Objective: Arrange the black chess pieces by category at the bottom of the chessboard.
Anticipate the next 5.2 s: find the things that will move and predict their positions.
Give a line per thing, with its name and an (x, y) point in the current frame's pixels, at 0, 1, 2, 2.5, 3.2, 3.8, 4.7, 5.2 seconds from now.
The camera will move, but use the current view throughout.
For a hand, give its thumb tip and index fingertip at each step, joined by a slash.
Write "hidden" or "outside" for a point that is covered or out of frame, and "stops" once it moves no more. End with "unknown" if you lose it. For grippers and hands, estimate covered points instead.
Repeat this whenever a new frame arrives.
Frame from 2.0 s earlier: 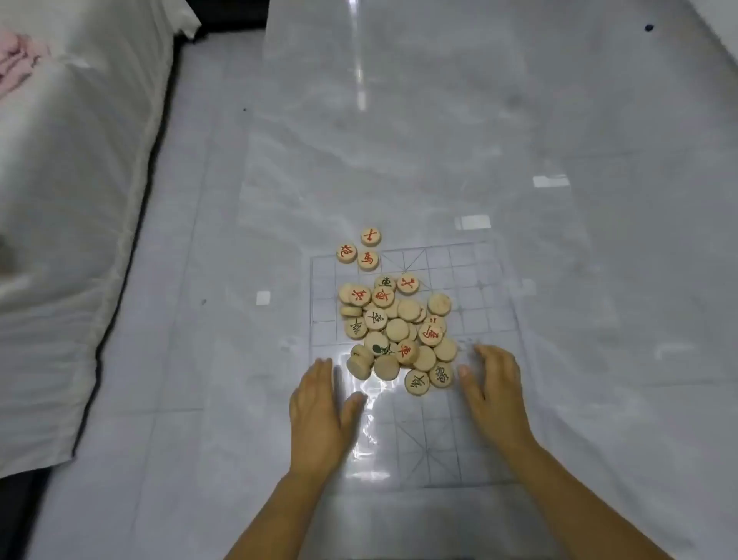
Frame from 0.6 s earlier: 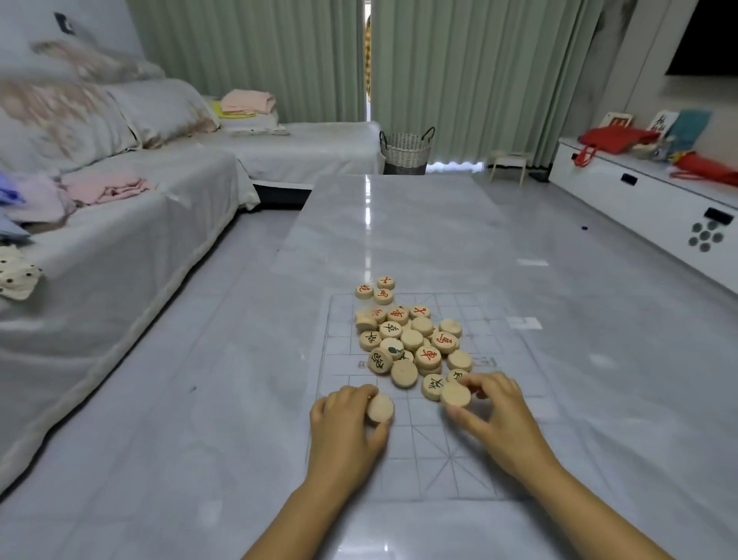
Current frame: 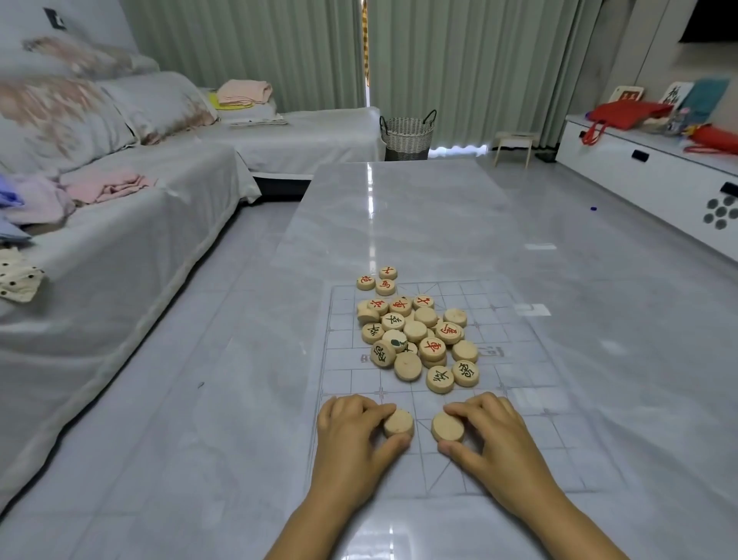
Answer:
black cannon chess piece: (399, 424) (384, 414) (384, 419) hidden hidden (384, 425) stops
black cannon chess piece: (447, 427) (456, 423) (447, 437) (445, 431) (429, 422) stops
black horse chess piece: (407, 366) (407, 366) (431, 360) (483, 420) stops
black soldier chess piece: (465, 351) (465, 351) (465, 351) (465, 351) (493, 360) (517, 423) stops
black elephant chess piece: (382, 353) (382, 353) (382, 353) (382, 353) (382, 353) (382, 353) (385, 392) (386, 396)
red chariot chess piece: (432, 348) (432, 348) (432, 348) (432, 348) (432, 348) (432, 348) (432, 347) (499, 368)
left hand: (413, 435)/(403, 398) (378, 391)/(376, 411) (398, 433)/(387, 390) (456, 453)/(452, 428) (442, 429)/(433, 400) (399, 356)/(368, 321) (389, 385)/(381, 369) (383, 367)/(378, 348)
right hand: (432, 437)/(436, 398) (454, 404)/(456, 422) (420, 357)/(431, 344) (475, 431)/(481, 403) (484, 356)/(501, 356) (498, 439)/(509, 410) (421, 349)/(436, 326) (488, 374)/(496, 355)

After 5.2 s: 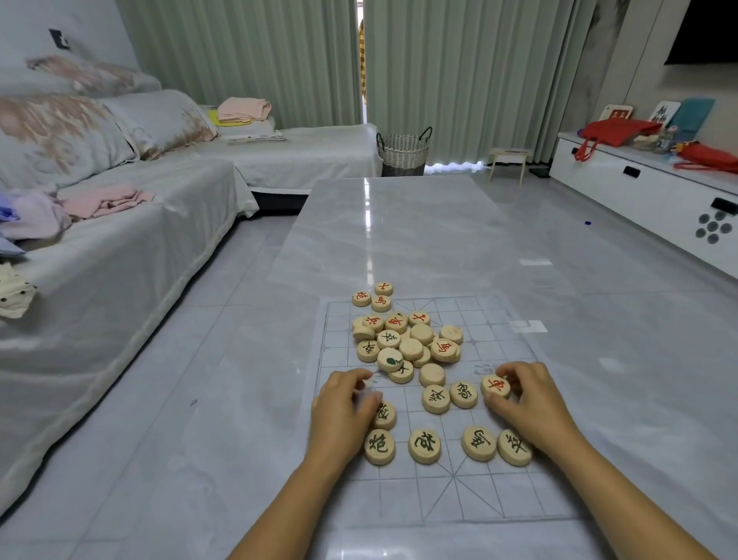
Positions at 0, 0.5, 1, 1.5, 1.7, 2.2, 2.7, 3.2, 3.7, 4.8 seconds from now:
red soldier chess piece: (431, 374) (431, 374) (431, 374) (422, 381) (400, 399) (407, 406) stops
black advisor chess piece: (390, 359) (384, 361) (376, 390) stops
red horse chess piece: (444, 349) (444, 349) (444, 349) (444, 349) (444, 349) (444, 349) (435, 381) (430, 390) stops
red cannon chess piece: (411, 348) (411, 348) (411, 348) (411, 348) (411, 348) (411, 348) (411, 348) (409, 347) (456, 359) (456, 388)
red soldier chess piece: hidden hidden hidden hidden hidden hidden hidden hidden (445, 350) (467, 364)
left hand: (378, 387)/(373, 367) (389, 357)/(383, 354) (359, 378)/(366, 373) (358, 380)/(366, 373) (361, 382)/(368, 375) (361, 382)/(368, 373) (356, 381)/(366, 377) stops
right hand: (485, 393)/(493, 373) (490, 390)/(489, 381) (452, 366)/(461, 362) (412, 380)/(422, 371) (394, 400)/(399, 392) (462, 354)/(453, 330) (426, 382)/(426, 359) (420, 351)/(407, 325) (464, 341)/(454, 336) (458, 359)/(467, 356)

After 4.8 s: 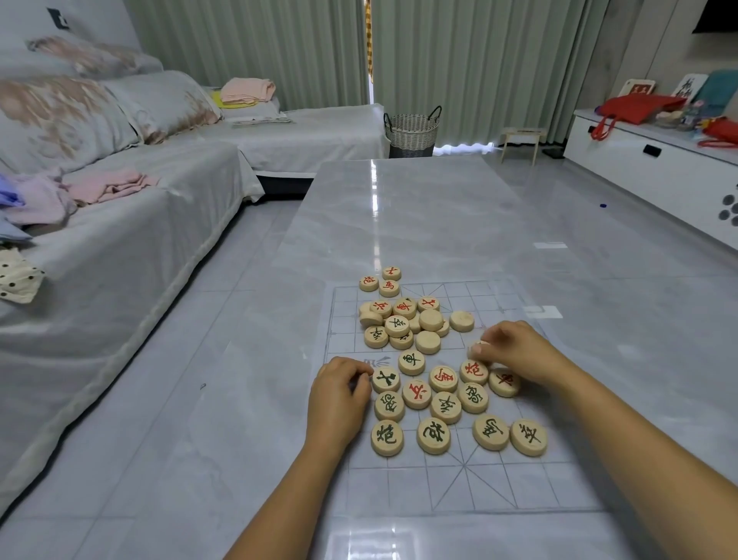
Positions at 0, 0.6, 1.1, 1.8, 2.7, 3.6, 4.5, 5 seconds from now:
red soldier chess piece: (479, 351) (486, 361) (493, 371) stops
black soldier chess piece: (370, 319) (370, 319) (370, 319) (370, 319) (370, 319) (364, 314) (367, 365) (367, 365)
black advisor chess piece: (461, 320) (461, 320) (461, 320) (451, 347) (445, 355) stops
red elephant chess piece: (428, 342) (432, 334) (478, 349) hidden (486, 348) stops
black soldier chess piece: (397, 326) (397, 326) (397, 326) (397, 326) (397, 326) (397, 326) (361, 324) (353, 346)
red general chess piece: (430, 319) (430, 319) (430, 319) (430, 319) (475, 326) (464, 329) stops
left hand: (363, 368)/(372, 366) (363, 367)/(372, 368) (363, 368)/(372, 368) (362, 368)/(372, 369) (362, 368)/(372, 368) (367, 311)/(364, 309) (371, 324)/(363, 313) (347, 343)/(357, 333)
right hand: (469, 346)/(479, 343) (431, 324)/(439, 335) (488, 332)/(499, 341) (445, 356)/(450, 345) (488, 319)/(482, 316) (479, 329)/(475, 329) (476, 329)/(474, 330) (410, 323)/(412, 303)

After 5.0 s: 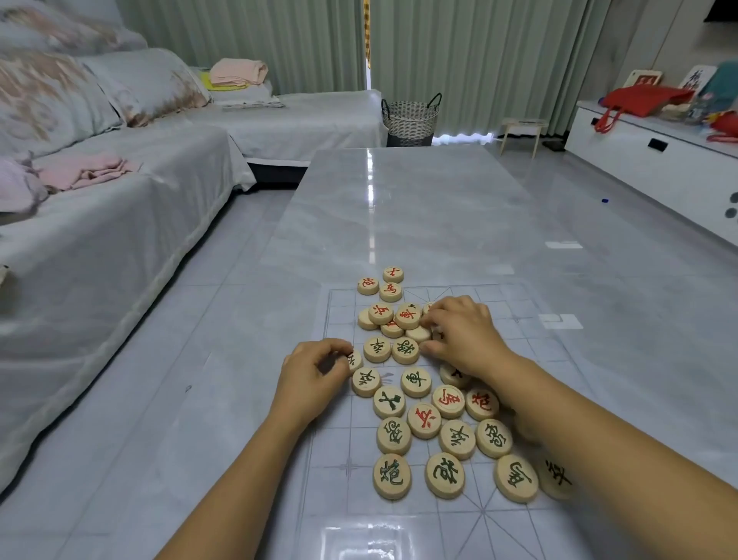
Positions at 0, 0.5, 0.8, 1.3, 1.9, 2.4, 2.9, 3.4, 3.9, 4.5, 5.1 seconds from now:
black horse chess piece: (419, 333) (488, 300) (504, 347) stops
red soldier chess piece: (381, 313) (381, 313) (381, 313) (374, 323) (320, 345) (324, 344) (329, 344) stops
red soldier chess piece: (366, 320) (366, 320) (366, 320) (366, 320) (366, 320) (367, 321) (363, 329) (361, 334) stops
red chariot chess piece: (407, 315) (407, 315) (407, 315) (407, 315) (407, 315) (407, 315) (407, 315) (431, 333) (425, 341) stops
red horse chess piece: (391, 291) (391, 291) (391, 291) (391, 291) (391, 291) (391, 291) (391, 291) (391, 291) (394, 290) (394, 308) (396, 317)
red advisor chess piece: (393, 275) (393, 275) (393, 275) (393, 275) (393, 275) (393, 275) (393, 275) (393, 275) (393, 275) (396, 273) (391, 301)
left hand: (345, 358)/(356, 347) (355, 359)/(360, 347) (350, 352)/(353, 339) (377, 315)/(375, 303) (329, 343)/(322, 330) (366, 320)/(365, 307) (390, 310)/(384, 289) (437, 330)/(432, 318) (408, 304)/(403, 289) (385, 286)/(395, 273) (397, 322)/(388, 298)
right hand: (416, 334)/(417, 311) (500, 293)/(490, 313) (515, 340)/(515, 341) (511, 336)/(512, 342) (509, 339)/(511, 343) (508, 340)/(510, 344) (508, 338)/(511, 344) (508, 339)/(510, 342) (507, 338)/(510, 341) (510, 339)/(508, 342) (520, 340)/(509, 339)

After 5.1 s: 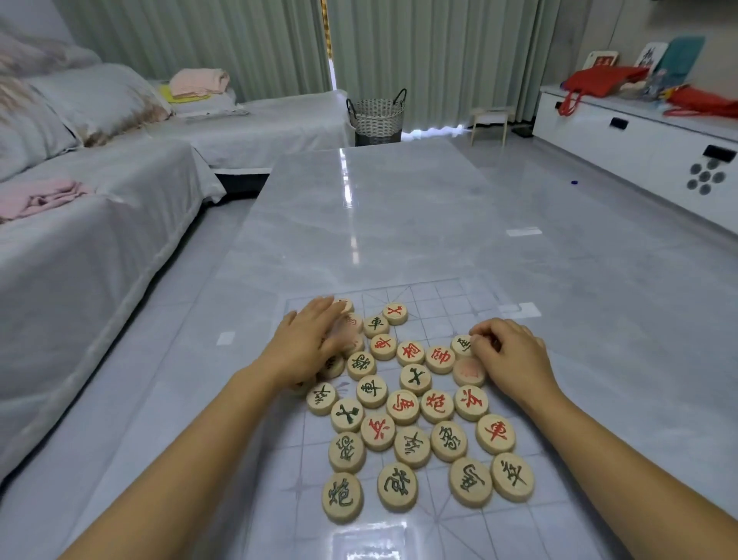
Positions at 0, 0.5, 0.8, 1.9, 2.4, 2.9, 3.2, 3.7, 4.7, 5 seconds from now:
black cannon chess piece: (341, 495) (369, 549) (358, 559) outside stops
black cannon chess piece: (397, 485) (397, 485) (400, 493) (374, 550) stops
black soldier chess piece: (512, 476) (516, 483) (519, 488) hidden outside stops
black elephant chess piece: (346, 450) (346, 450) (350, 452) (322, 516) stops
red soldier chess piece: (377, 431) (377, 431) (377, 431) hidden (436, 429) hidden hidden hidden hidden (457, 416)
black elephant chess piece: (449, 440) (449, 440) (443, 453) hidden (413, 519) stops
red horse chess piece: (402, 405) (402, 405) (402, 405) hidden (462, 409) (481, 394) stops
red cannon chess piece: (436, 404) (436, 404) (436, 404) (436, 404) (502, 412) (516, 414) stops
red soldier chess piece: (470, 401) (470, 401) (470, 401) (470, 401) (531, 402) (544, 399) stops
black chariot chess piece: (371, 390) (371, 390) (371, 390) (371, 390) (381, 402) (376, 446) stops
black advisor chess piece: (415, 378) (415, 378) (415, 378) (415, 378) (415, 378) (412, 378) (410, 396) (400, 419) stops
black soldier chess piece: (331, 366) (331, 366) (331, 366) (331, 366) (331, 366) (331, 369) (330, 370) (334, 405) stops
black general chess piece: (361, 364) (361, 364) (361, 364) (361, 364) (361, 364) (362, 364) (365, 372) (368, 406) stops
black chariot chess piece: (375, 326) (375, 326) (375, 326) (375, 326) (375, 326) (375, 326) (375, 326) (375, 326) (411, 432) (422, 456)
left hand: (351, 328)/(344, 304) (360, 521)/(362, 472) (411, 536)/(403, 498) (359, 431)/(372, 390) (370, 423)/(378, 379) (363, 407)/(363, 365) (365, 407)/(363, 364) (322, 432)/(321, 379) (321, 430)/(323, 388) (335, 433)/(327, 390)
right hand: (476, 334)/(467, 334) (459, 421)/(441, 385) (445, 527)/(443, 479) (375, 500)/(356, 407) (453, 508)/(428, 401) (390, 445)/(397, 365) (400, 462)/(394, 379) (395, 353)/(389, 336) (396, 434)/(398, 392) (407, 455)/(414, 425)

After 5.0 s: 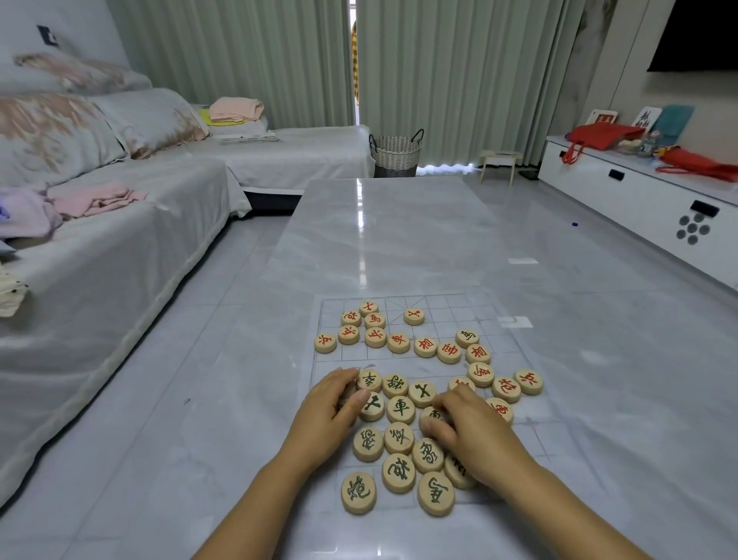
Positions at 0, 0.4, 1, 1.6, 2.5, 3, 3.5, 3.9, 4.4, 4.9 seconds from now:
black cannon chess piece: (359, 491) (359, 491) (359, 491) (359, 491) (359, 491) (359, 491) (357, 485) (356, 480) (355, 475) hidden
black cannon chess piece: (398, 471) (398, 471) (383, 463) (383, 465) (383, 465) (383, 465) (383, 465) (383, 465) (383, 465) (404, 410)
black horse chess piece: (436, 492) (428, 493) (416, 483) (415, 483) (415, 483) (415, 483) (415, 483) (415, 483) (415, 483) (431, 421)
black elephant chess piece: (368, 442) (368, 442) (368, 442) (368, 442) (368, 442) (368, 442) (368, 442) (362, 439) (355, 435) hidden
red soldier chess piece: (461, 386) (461, 386) (461, 386) (461, 386) (461, 386) (436, 357) hidden hidden hidden hidden
black soldier chess piece: (398, 438) (400, 438) (383, 433) (381, 431) (381, 431) (381, 431) (381, 431) (381, 431) (381, 431) (397, 385)
black elephant chess piece: (428, 454) (420, 450) (409, 445) (410, 445) (410, 445) (410, 445) (410, 445) (410, 445) (410, 445) (424, 395)
black advisor chess piece: (372, 405) (370, 403) (369, 404) (369, 405) (369, 405) (369, 405) (369, 405) (369, 405) (369, 405) (370, 369)
black chariot chess piece: (400, 409) (400, 409) (400, 409) (400, 409) (400, 409) (400, 409) (400, 409) (400, 409) (400, 409) (419, 372)
black advisor chess piece: (422, 393) (422, 393) (422, 393) (422, 393) (422, 393) (422, 393) (422, 393) (422, 393) (422, 393) (437, 361)
red elephant chess piece: (479, 354) (479, 354) (479, 354) (479, 354) (479, 354) (452, 328) (428, 297) (434, 272) stops
black soldier chess piece: hidden (341, 391) (341, 391) (341, 391) (341, 391) (341, 391) (341, 391) (341, 391) (341, 391) (338, 373)
black soldier chess piece: (369, 380) (369, 380) (369, 380) (369, 380) (369, 380) (369, 380) (369, 380) (369, 380) (369, 380) (374, 351)
black general chess piece: (395, 384) (395, 384) (395, 384) (395, 384) (395, 384) (395, 384) (395, 384) (395, 384) (395, 384) (407, 349)
red general chess piece: (449, 352) (449, 352) (449, 352) (449, 352) (449, 352) (431, 333) (422, 299) (417, 278) stops
black horse chess piece: (467, 337) (467, 337) (467, 337) (465, 337) (457, 437) (457, 437) (457, 437) (457, 437) (457, 437) hidden
red chariot chess piece: (398, 342) (398, 342) (398, 342) (398, 342) (398, 342) (398, 342) (394, 333) (406, 302) stops
red soldier chess piece: (375, 336) (375, 336) (375, 336) (375, 336) (375, 336) (375, 336) (372, 328) (388, 302) stops
red advisor chess piece: (414, 316) (414, 316) (414, 316) (414, 316) (414, 316) (414, 316) (401, 293) (405, 270) stops
black chariot chess piece: (432, 418) (429, 418) (422, 418) (427, 421) (427, 421) (427, 421) (427, 421) (427, 421) (427, 421) (441, 380)
red cannon chess piece: (351, 318) (351, 318) (351, 318) (351, 318) (351, 318) (351, 318) (366, 296) (377, 272) stops
red horse chess piece: (375, 320) (375, 320) (375, 320) (375, 320) (375, 320) (375, 320) (382, 303) (392, 276) stops
red advisor chess piece: (368, 307) (368, 307) (368, 307) (368, 307) (368, 307) (368, 307) (383, 289) (391, 265) stops
left hand: (373, 386)/(362, 362) (431, 510)/(404, 403) (403, 470)/(382, 389) (336, 408)/(331, 374) (342, 415)/(330, 378) (338, 398)/(324, 369) (390, 335)/(376, 301) (405, 306)/(388, 276) (375, 477)/(357, 416) (433, 443)/(398, 367)
right hand: (423, 411)/(427, 394) (432, 439)/(415, 385) (425, 427)/(415, 375) (458, 331)/(473, 327) (496, 400)/(508, 361) (428, 359)/(443, 326) (407, 324)/(416, 299) (417, 294)/(426, 274) (452, 446)/(440, 376) (441, 436)/(433, 364)

